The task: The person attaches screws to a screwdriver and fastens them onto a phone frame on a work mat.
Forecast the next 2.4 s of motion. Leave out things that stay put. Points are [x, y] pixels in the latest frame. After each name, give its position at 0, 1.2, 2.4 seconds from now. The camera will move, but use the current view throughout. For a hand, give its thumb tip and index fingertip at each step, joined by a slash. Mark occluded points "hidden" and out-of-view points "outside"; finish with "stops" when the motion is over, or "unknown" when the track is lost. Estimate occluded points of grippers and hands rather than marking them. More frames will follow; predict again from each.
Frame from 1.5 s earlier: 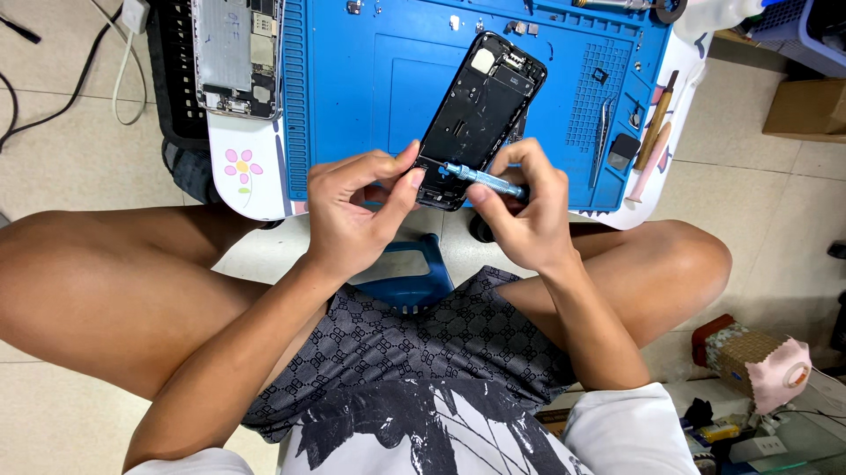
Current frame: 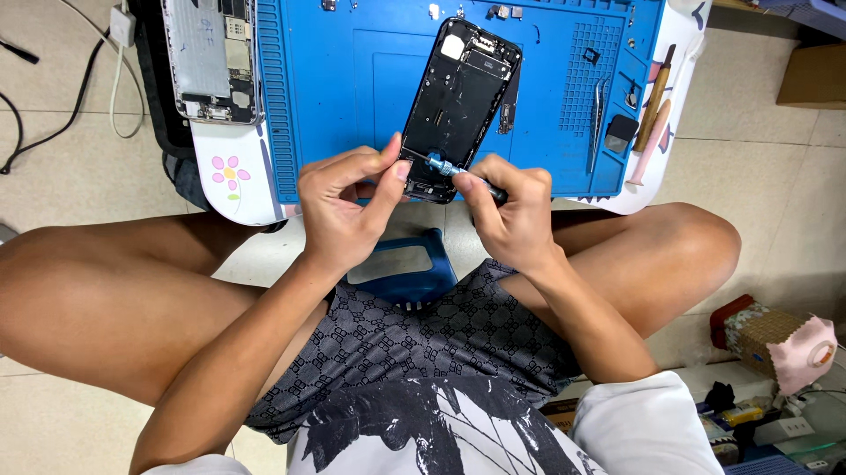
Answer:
black phone frame: [457, 111] [460, 110] [399, 153]
blue precision screwdriver: [461, 174] [464, 169] [610, 118]
left hand: [405, 164]/[407, 143] [407, 163]/[407, 139] [353, 112]/[379, 104]
right hand: [460, 168]/[468, 198] [474, 164]/[473, 193] [640, 101]/[609, 104]

